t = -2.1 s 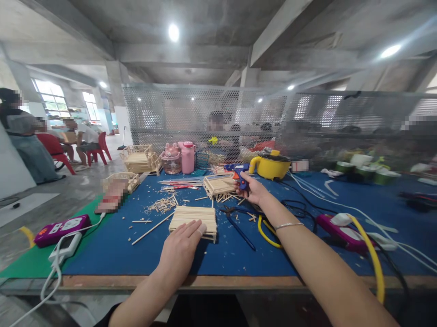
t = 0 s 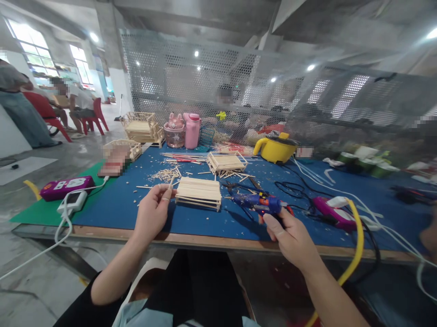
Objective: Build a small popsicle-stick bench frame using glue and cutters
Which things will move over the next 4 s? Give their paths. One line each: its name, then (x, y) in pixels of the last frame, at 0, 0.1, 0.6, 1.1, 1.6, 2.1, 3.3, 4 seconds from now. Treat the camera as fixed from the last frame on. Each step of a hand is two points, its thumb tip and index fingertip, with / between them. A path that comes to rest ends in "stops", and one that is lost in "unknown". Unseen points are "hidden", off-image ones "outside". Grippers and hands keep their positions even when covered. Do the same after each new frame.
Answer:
blue hot glue gun: (262, 203) (260, 202) (216, 203) (218, 203) (244, 154) (233, 157) (247, 158) (247, 158)
short thin wooden stick: (170, 184) (171, 184) (172, 182) (172, 182) (173, 184) (174, 186) (221, 204) (219, 204)
left hand: (173, 188)/(173, 188) (173, 188)/(173, 188) (173, 188)/(173, 188) (173, 189)/(174, 189) (174, 190)/(175, 190) (175, 191)/(176, 191) (206, 201)/(211, 199) (184, 196)/(185, 193)
right hand: (266, 213)/(259, 216) (263, 213)/(255, 215) (220, 213)/(215, 200) (223, 212)/(217, 201) (243, 158)/(244, 154) (235, 163)/(236, 153) (223, 202)/(222, 203) (223, 201)/(221, 205)

